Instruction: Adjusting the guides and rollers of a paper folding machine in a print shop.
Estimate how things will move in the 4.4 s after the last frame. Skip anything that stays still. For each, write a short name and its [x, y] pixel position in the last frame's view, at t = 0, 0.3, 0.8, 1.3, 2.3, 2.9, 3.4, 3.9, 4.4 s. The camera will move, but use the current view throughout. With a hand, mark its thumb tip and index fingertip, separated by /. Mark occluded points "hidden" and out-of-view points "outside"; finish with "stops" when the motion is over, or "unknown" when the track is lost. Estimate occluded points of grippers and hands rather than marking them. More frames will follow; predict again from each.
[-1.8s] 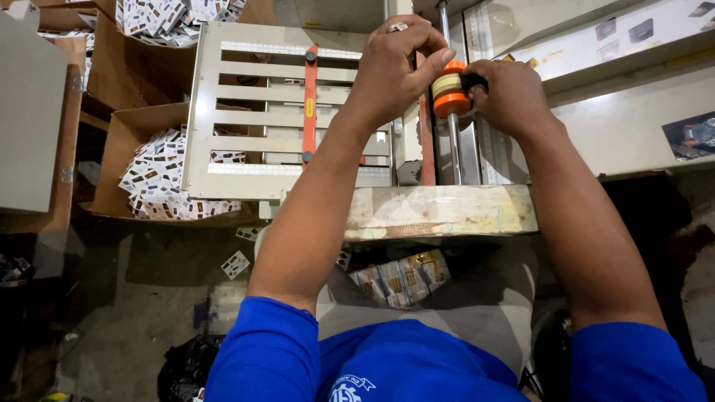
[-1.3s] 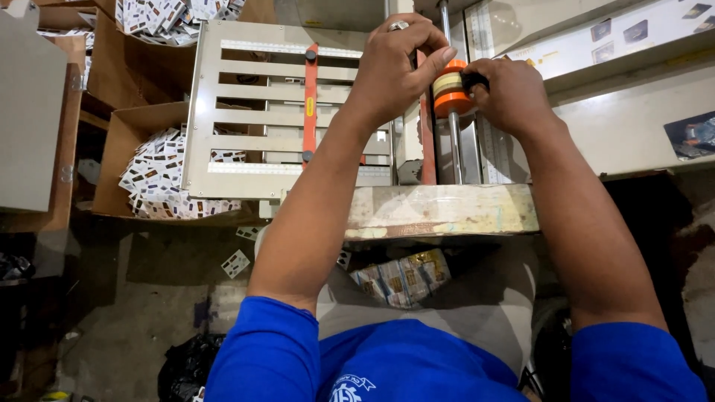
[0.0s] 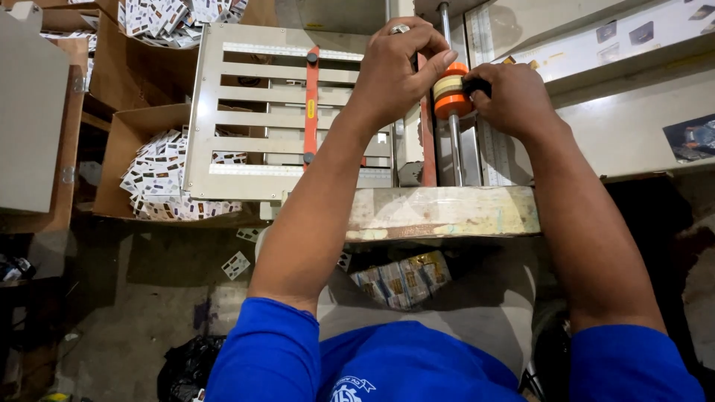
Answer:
small black cloth: [477, 86] [476, 87] [465, 58] [463, 57] [453, 61] [460, 69] [454, 48] [456, 54] [449, 50]
left hand: [452, 56]/[439, 53] [451, 56]/[438, 55] [449, 64]/[448, 33] [445, 62]/[442, 46] [451, 77]/[440, 49] [452, 80]/[445, 58] [443, 35]/[422, 57] [445, 46]/[433, 52] [444, 45]/[432, 48]
right hand: [476, 95]/[470, 80] [475, 94]/[470, 81] [479, 63]/[477, 29] [462, 68]/[457, 35] [473, 50]/[471, 46] [488, 36]/[471, 53] [465, 62]/[465, 52] [477, 53]/[465, 54] [450, 76]/[456, 48]

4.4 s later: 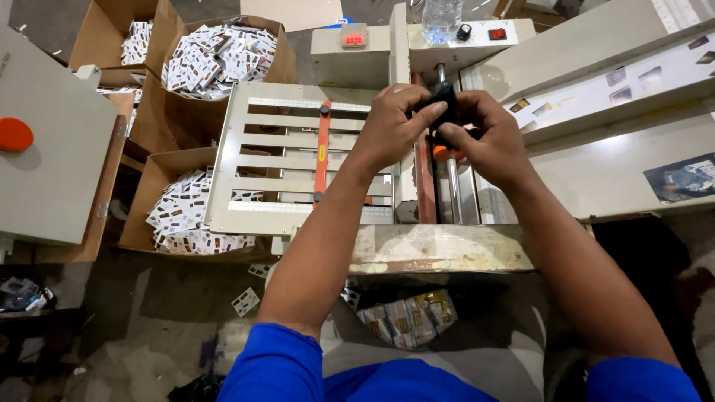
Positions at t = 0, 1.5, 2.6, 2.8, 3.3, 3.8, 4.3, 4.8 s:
small black cloth: [445, 108] [439, 110] [460, 110] [456, 112] [454, 113] [457, 125] [482, 122] [468, 130]
left hand: [440, 104]/[430, 106] [427, 95]/[434, 100] [449, 118]/[433, 111] [442, 108]/[433, 112] [438, 99]/[434, 106] [447, 107]/[428, 106] [445, 95]/[426, 99] [447, 102]/[427, 102]
right hand: [447, 129]/[451, 106] [444, 129]/[446, 102] [460, 116]/[454, 99] [468, 109]/[462, 93] [460, 118]/[459, 97] [466, 124]/[465, 110] [470, 126]/[470, 116] [460, 135]/[460, 123]

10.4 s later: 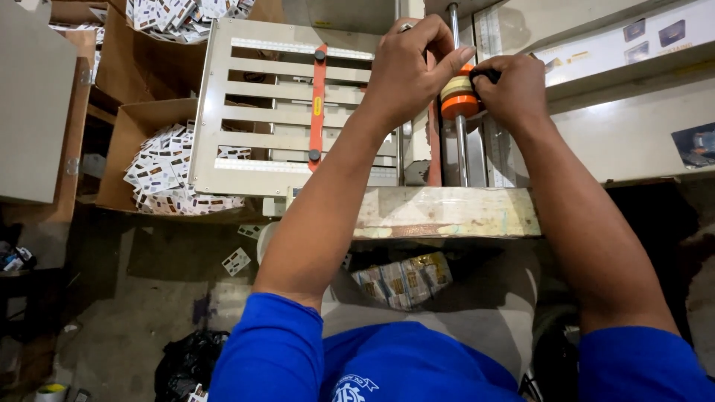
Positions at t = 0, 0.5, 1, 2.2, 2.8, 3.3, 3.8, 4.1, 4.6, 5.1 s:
right hand: [477, 77]/[477, 68] [473, 80]/[471, 66] [473, 83]/[470, 71] [473, 87]/[472, 74] stops

